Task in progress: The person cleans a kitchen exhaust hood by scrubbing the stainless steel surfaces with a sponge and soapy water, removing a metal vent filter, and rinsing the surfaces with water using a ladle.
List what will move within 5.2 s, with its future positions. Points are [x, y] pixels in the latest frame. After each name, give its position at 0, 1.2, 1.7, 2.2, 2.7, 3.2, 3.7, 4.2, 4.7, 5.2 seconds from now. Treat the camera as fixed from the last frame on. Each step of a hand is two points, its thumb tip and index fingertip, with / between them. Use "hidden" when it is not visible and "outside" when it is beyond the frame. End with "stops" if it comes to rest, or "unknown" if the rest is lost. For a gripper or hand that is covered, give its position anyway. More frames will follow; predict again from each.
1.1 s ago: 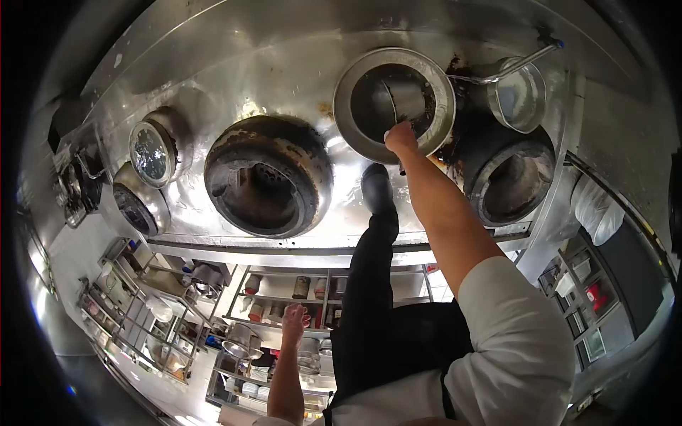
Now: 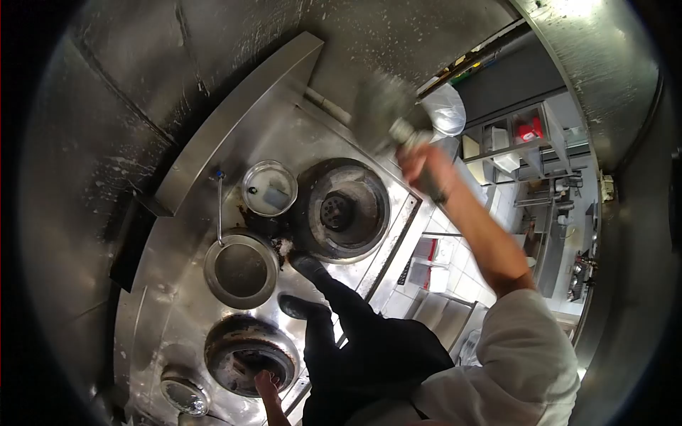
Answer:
metal water ladle with cloth-wrapped handle: [388, 115] [447, 93] outside [429, 161] outside [405, 26] outside [397, 17] [294, 252] [237, 268]
left hand: [265, 371]/[265, 371] [245, 361]/[242, 361] [253, 370]/[250, 370] [253, 364]/[250, 363] [257, 366]/[253, 365] [253, 344]/[253, 344] outside/[246, 0] [147, 98]/[150, 101] [250, 385]/[248, 383] [316, 422]/[317, 421]
right hand: [410, 153]/[400, 154] [454, 113]/[459, 121] [500, 20]/[484, 14] [437, 177]/[437, 180] outside [433, 52]/[423, 58] outside [429, 54]/[413, 58] [322, 277]/[317, 272] [249, 286]/[251, 276]

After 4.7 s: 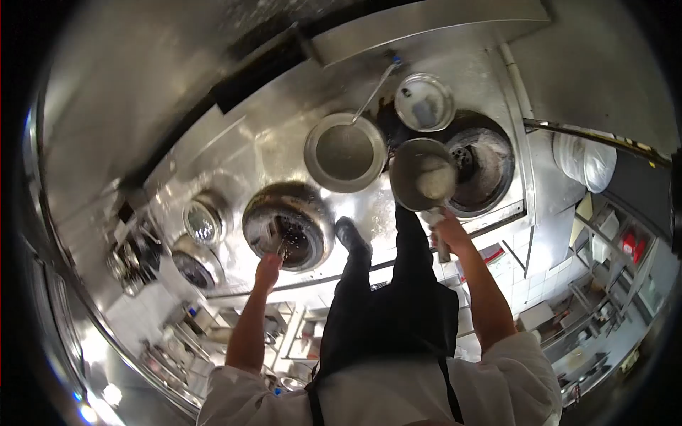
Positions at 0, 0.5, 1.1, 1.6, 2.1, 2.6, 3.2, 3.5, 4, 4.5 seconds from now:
metal water ladle with cloth-wrapped handle: [424, 179] [344, 149] [333, 166] [298, 130] hidden [573, 143] hidden outside [438, 105] [36, 155]
left hand: [280, 260]/[279, 256] [300, 322]/[300, 322] [285, 290]/[289, 289] [282, 69]/[301, 63] unknown
right hand: [432, 220]/[429, 211] [345, 172]/[353, 164] [350, 193]/[354, 194] [352, 201]/[345, 208] unknown

